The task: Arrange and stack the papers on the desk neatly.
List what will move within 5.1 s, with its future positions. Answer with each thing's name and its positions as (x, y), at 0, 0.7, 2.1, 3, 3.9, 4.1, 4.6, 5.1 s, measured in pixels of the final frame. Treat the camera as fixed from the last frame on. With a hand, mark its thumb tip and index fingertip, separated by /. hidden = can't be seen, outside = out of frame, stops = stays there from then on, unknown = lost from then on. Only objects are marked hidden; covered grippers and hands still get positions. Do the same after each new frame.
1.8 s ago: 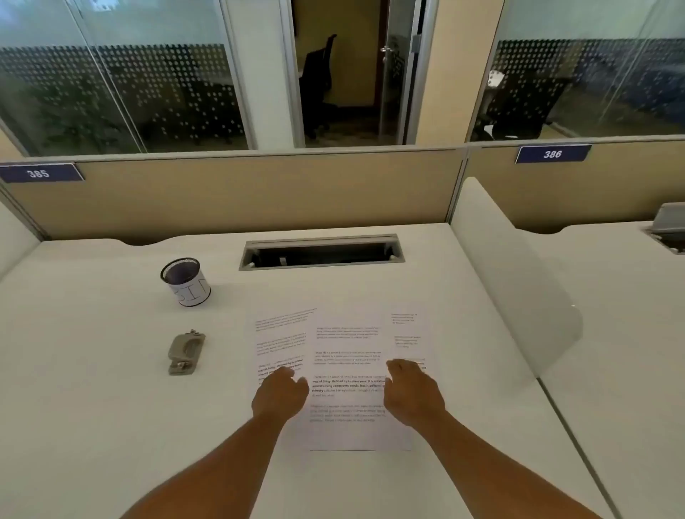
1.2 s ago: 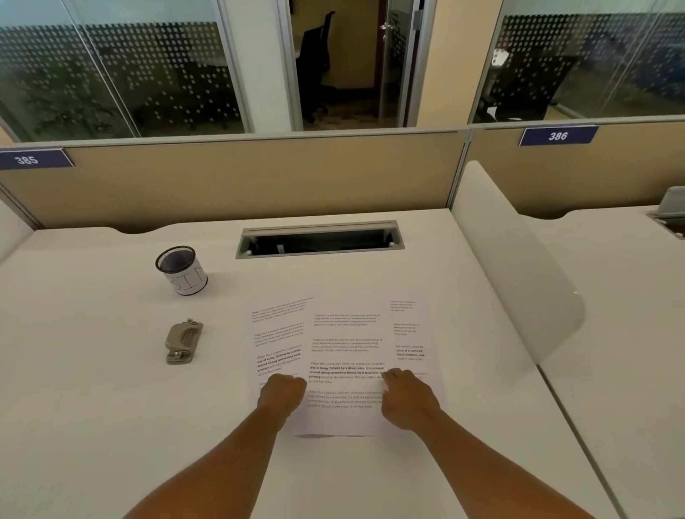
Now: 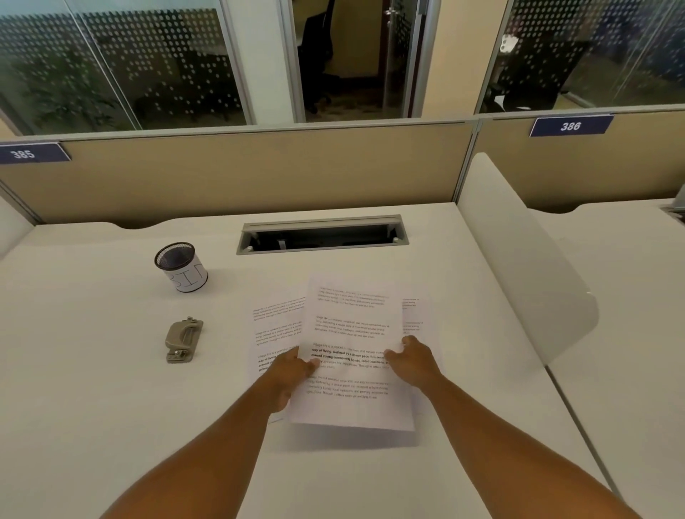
printed paper sheets: (351, 353) (346, 326) (343, 327) (325, 324) (326, 329) (329, 328) (346, 329) (347, 330)
printed paper sheets: (276, 337) (276, 337) (270, 328) (261, 311) hidden hidden hidden hidden
left hand: (319, 364)/(323, 353) (266, 341)/(255, 342) (286, 352)/(257, 348) (278, 318)/(284, 324) (304, 325)/(307, 323) (307, 328)/(309, 323) (323, 329)/(326, 325) (323, 329)/(325, 326)
right hand: (387, 352)/(402, 341) (391, 328)/(387, 325) (390, 329)/(381, 324) (365, 318)/(365, 315) (358, 312)/(367, 309) (379, 310)/(390, 310) (421, 346)/(459, 341) (418, 350)/(461, 342)

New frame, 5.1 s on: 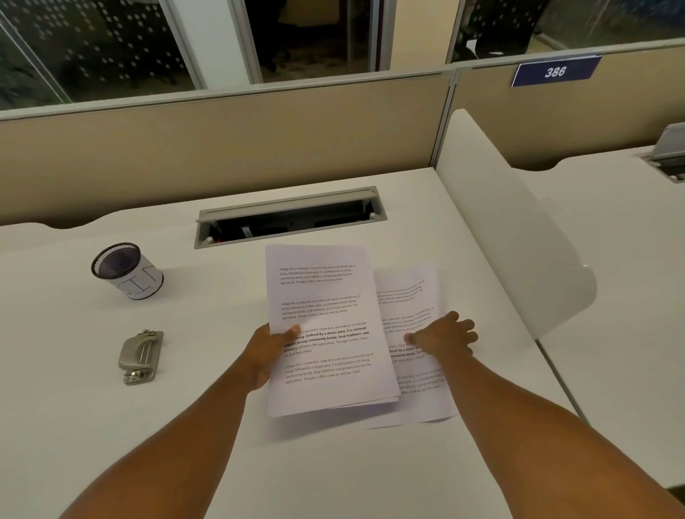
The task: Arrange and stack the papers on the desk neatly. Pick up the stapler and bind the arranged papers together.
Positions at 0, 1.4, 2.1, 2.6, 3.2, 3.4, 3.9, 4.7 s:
printed paper sheets: (326, 327) (252, 352) (245, 355) (228, 343) hidden hidden hidden hidden
printed paper sheets: (410, 346) (382, 304) (330, 335) (297, 361) (290, 385) (295, 372) (299, 316) (307, 332)
left hand: (300, 330)/(302, 324) (223, 365)/(224, 354) (222, 361)/(223, 350) (257, 353)/(265, 344) (232, 315)/(270, 316) (272, 330)/(273, 318) (279, 293)/(273, 279) (284, 306)/(282, 293)
right hand: (406, 338)/(449, 325) (440, 284)/(436, 275) (404, 295)/(393, 291) (363, 308)/(363, 294) (361, 322)/(355, 304) (365, 310)/(357, 294) (359, 282)/(362, 272) (362, 303)/(367, 284)

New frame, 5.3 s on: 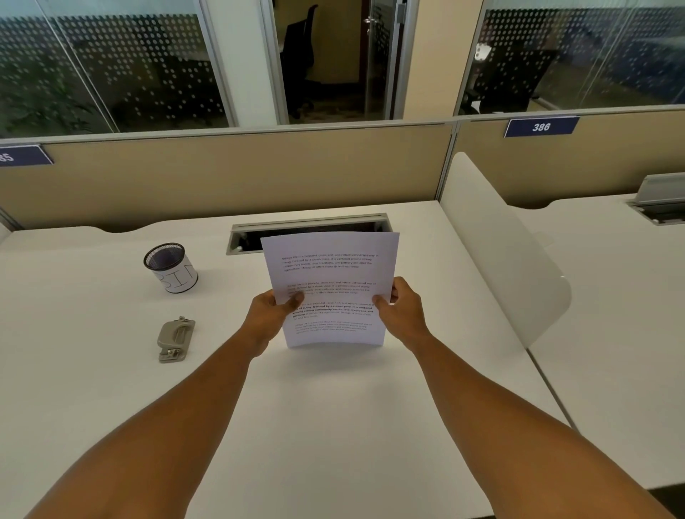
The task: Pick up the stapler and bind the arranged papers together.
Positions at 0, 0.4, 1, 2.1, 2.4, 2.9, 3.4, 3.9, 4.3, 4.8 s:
printed paper sheets: (333, 289) (333, 288) (349, 264) (331, 273) (332, 283) (339, 314) (338, 314) (336, 311) (343, 302) (345, 278)
left hand: (303, 296)/(303, 287) (302, 298)/(301, 291) (298, 300)/(297, 296) (282, 288)/(276, 281) (281, 291)/(276, 287) (292, 320)/(288, 312) (289, 314)/(286, 307) (287, 317)/(284, 311) (279, 297)/(278, 296) (283, 290)/(274, 288)
right hand: (375, 296)/(379, 286) (373, 296)/(378, 286) (389, 275)/(393, 270) (391, 291)/(405, 280) (398, 305)/(406, 296) (403, 325)/(405, 314) (401, 315)/(406, 305) (401, 307)/(404, 306) (408, 296)/(409, 295) (407, 297)/(410, 291)

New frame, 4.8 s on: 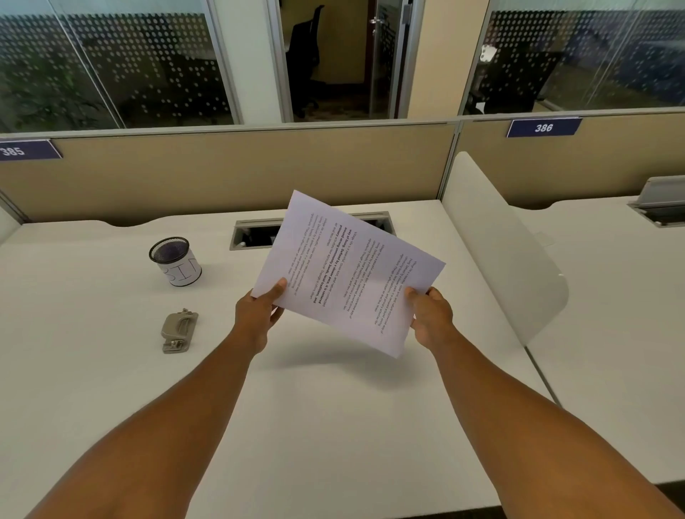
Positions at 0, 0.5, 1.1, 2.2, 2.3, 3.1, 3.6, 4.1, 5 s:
printed paper sheets: (346, 273) (337, 255) (332, 255) (347, 279) (346, 279) (345, 290) (345, 288) (367, 252) (355, 243)
left hand: (284, 284)/(276, 281) (305, 273)/(298, 264) (302, 263)/(300, 253) (314, 279)/(317, 270) (313, 279)/(317, 270) (309, 291)/(312, 283) (307, 293)/(309, 286) (302, 298)/(301, 294) (297, 284)/(298, 277)
right hand: (406, 292)/(410, 287) (387, 295)/(390, 281) (391, 310)/(396, 300) (388, 311)/(390, 303) (389, 309)/(390, 303) (385, 307)/(387, 296) (389, 294)/(390, 287) (397, 280)/(400, 274) (380, 291)/(388, 271)

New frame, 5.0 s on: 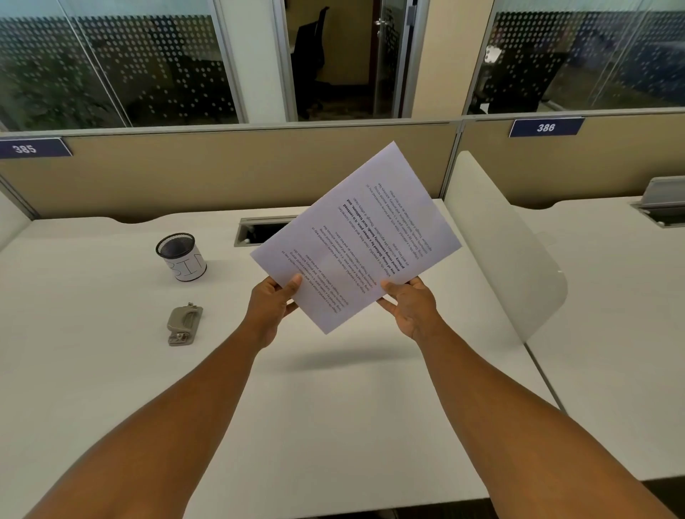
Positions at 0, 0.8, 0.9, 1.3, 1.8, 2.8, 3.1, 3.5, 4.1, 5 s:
printed paper sheets: (356, 239) (339, 270) (341, 275) (347, 285) (346, 298) (341, 296) (342, 295) (346, 286) (346, 260) (328, 253)
left hand: (299, 278)/(301, 271) (280, 274)/(281, 268) (284, 277)/(284, 270) (294, 286)/(294, 277) (296, 301)/(295, 292) (289, 303)/(287, 295) (285, 290)/(287, 284) (278, 283)/(278, 283) (285, 281)/(285, 280) (300, 262)/(302, 255)
right hand: (380, 286)/(389, 266) (398, 301)/(405, 292) (397, 303)/(402, 294) (399, 307)/(404, 294) (399, 308)/(404, 297) (400, 297)/(401, 293) (403, 281)/(403, 283) (408, 278)/(408, 276) (405, 281)/(407, 272) (386, 296)/(392, 284)

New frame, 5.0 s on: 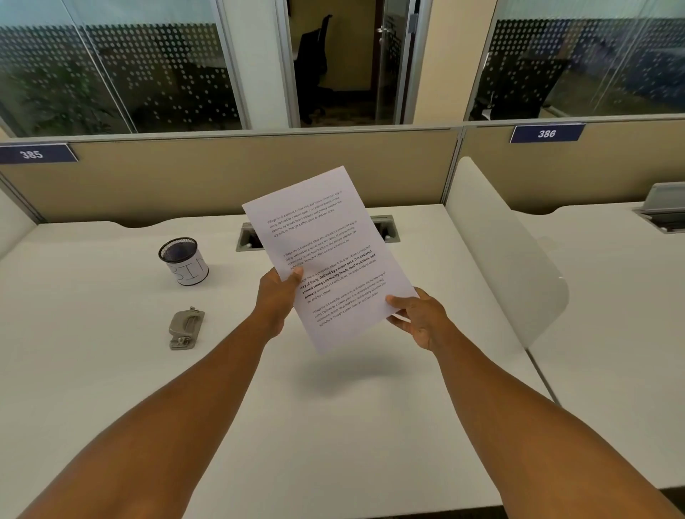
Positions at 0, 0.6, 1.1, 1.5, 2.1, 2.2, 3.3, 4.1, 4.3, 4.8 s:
printed paper sheets: (329, 258) (342, 291) (345, 306) (347, 306) (333, 308) (331, 307) (334, 299) (342, 295) stops
gray metal hole punch: (185, 329) (185, 329) (185, 329) (185, 329) (185, 322) (185, 323) (244, 308) (282, 300) (283, 300) (289, 298)
left hand: (301, 268)/(303, 261) (309, 286)/(313, 282) (305, 299)/(307, 298) (234, 300)/(238, 296) (173, 315)/(166, 325) (171, 317)/(165, 331) (232, 298)/(236, 311) (268, 294)/(278, 304) (272, 293)/(281, 305) (279, 289)/(284, 303)
right hand: (387, 302)/(392, 289) (383, 293)/(386, 292) (381, 303)/(382, 299) (380, 305)/(377, 300) (366, 309)/(363, 303) (364, 309)/(361, 303) (367, 301)/(363, 295) (375, 299)/(371, 292) stops

